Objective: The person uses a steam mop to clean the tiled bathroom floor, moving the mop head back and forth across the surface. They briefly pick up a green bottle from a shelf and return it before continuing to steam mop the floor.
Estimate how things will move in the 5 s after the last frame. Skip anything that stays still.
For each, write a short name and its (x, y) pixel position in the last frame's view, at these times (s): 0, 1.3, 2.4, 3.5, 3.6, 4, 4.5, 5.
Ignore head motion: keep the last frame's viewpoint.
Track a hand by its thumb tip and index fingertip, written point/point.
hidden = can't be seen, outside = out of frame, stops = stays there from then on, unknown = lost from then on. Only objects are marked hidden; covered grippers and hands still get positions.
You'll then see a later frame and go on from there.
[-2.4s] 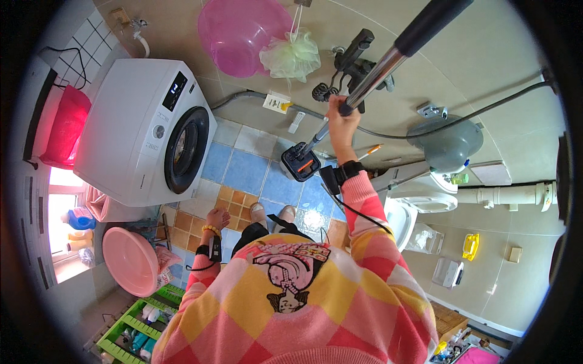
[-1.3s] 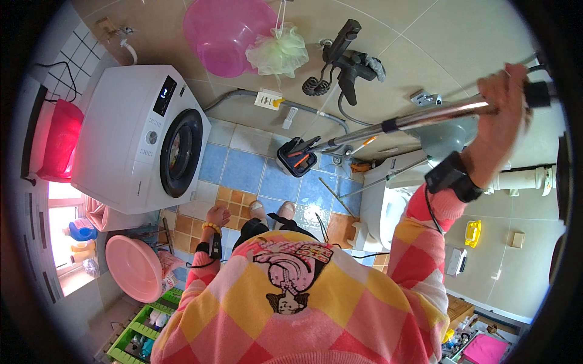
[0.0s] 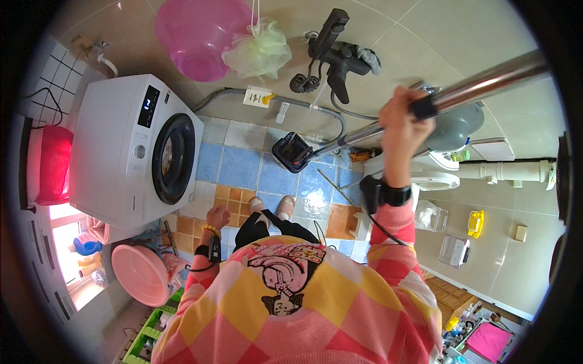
mop with long metal handle: (410, 112) (384, 143) (391, 113) (401, 107) (392, 111) (360, 124) (405, 157) (374, 145)
right hand: (397, 92)/(399, 103) (497, 68)/(490, 83) (373, 98)/(374, 107) (381, 91)/(383, 101) (372, 95)/(375, 105) (346, 113)/(347, 121) (530, 94)/(519, 110) (494, 50)/(481, 71)

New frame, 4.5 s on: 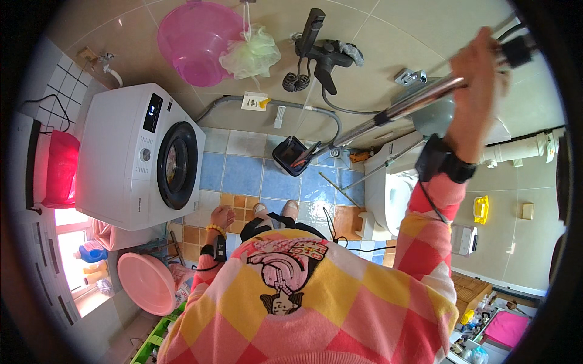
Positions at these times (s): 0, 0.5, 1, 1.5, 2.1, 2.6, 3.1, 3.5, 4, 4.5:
mop with long metal handle: (383, 117) (346, 101) (319, 91) (360, 67) (355, 79) (342, 62) (314, 97) (350, 80) (343, 62) (310, 92)
right hand: (483, 34)/(477, 52) outside/(422, 21) (303, 85)/(307, 94) (359, 34)/(362, 43) (376, 23)/(376, 34) (327, 38)/(332, 49) (294, 90)/(300, 97) (374, 23)/(375, 34) (334, 37)/(333, 46) (295, 86)/(298, 93)

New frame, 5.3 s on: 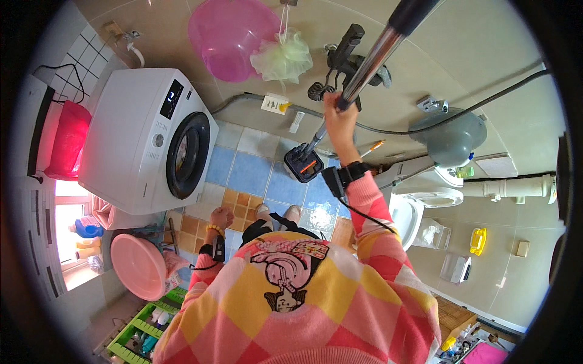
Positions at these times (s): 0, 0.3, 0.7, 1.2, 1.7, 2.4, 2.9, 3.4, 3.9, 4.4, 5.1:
mop with long metal handle: (343, 103) (384, 100) (344, 99) (356, 95) (388, 104) (390, 104) (355, 88) (346, 101) (389, 106) (367, 81) (351, 100)
right hand: (327, 93)/(333, 99) (417, 44)/(415, 48) (326, 92)/(331, 95) (336, 86)/(343, 91) (421, 45)/(419, 56) (428, 44)/(420, 48) (336, 78)/(340, 82) (329, 90)/(336, 93) (421, 50)/(420, 62) (348, 68)/(354, 74) (331, 93)/(337, 98)

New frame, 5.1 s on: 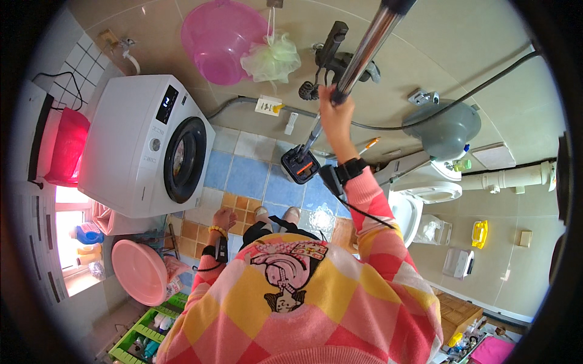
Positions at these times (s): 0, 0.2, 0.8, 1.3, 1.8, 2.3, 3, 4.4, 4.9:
mop with long metal handle: (339, 96) (358, 89) (369, 96) (337, 80) (337, 95) (362, 88) (335, 104) (337, 108) (346, 101)
right hand: (319, 89)/(325, 95) (364, 38)/(369, 48) outside/(420, 14) (316, 75)/(322, 80) (319, 88)/(324, 96) (396, 12)/(393, 23) (314, 102)/(319, 107) (326, 122)/(328, 106) (347, 97)/(351, 100)

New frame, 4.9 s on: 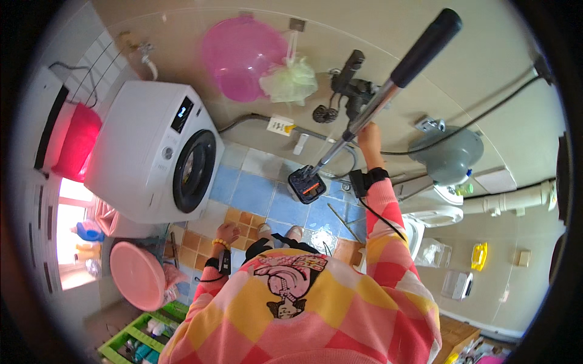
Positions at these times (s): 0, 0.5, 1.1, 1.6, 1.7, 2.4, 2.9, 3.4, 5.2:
mop with long metal handle: (357, 126) (349, 135) (453, 227) (449, 217) (445, 213) (399, 170) (363, 131) (370, 132) (330, 181)
left hand: (232, 222)/(234, 224) (232, 247)/(234, 246) (247, 262)/(249, 261) (249, 258)/(251, 257) (248, 258)/(251, 257) (248, 258)/(251, 257) (247, 259)/(249, 258) (248, 256)/(251, 255) (213, 363)/(209, 353)
right hand: (358, 122)/(361, 125) (325, 157)/(331, 142) (427, 101)/(417, 121) (432, 91)/(423, 108) (425, 85)/(418, 105) (360, 99)/(360, 114) (330, 118)/(332, 125) (333, 121)/(338, 130) (192, 331)/(188, 326)

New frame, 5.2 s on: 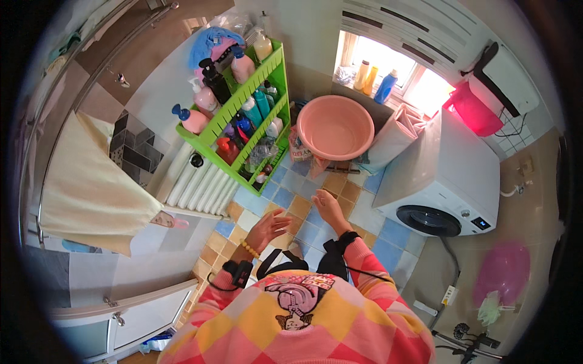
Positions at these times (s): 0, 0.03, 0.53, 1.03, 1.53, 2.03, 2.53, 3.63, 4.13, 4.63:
mop with long metal handle: (474, 351) (474, 351) (474, 351) (474, 351) (474, 351) (474, 351) (474, 351) outside outside (461, 348)
green bottle with black pump: (270, 91) (270, 91) (270, 91) (271, 86) (286, 72) (340, 149) (417, 287) (405, 358) (400, 341) (398, 329)
left hand: (274, 216)/(289, 215) (266, 215)/(278, 214) (227, 218)/(231, 220) (236, 210)/(240, 214) (245, 187)/(249, 191) (302, 188)/(312, 161) (374, 279)/(388, 271) (453, 342)/(450, 340) (463, 340)/(459, 337) (461, 339)/(459, 336)
right hand: (316, 200)/(318, 194) (312, 196)/(314, 190) (281, 124)/(286, 114) (268, 106)/(271, 96) (281, 95)/(287, 89) (321, 173)/(333, 160) (385, 275)/(404, 271) (387, 342)/(384, 350) (382, 324)/(381, 331) (380, 314)/(379, 321)

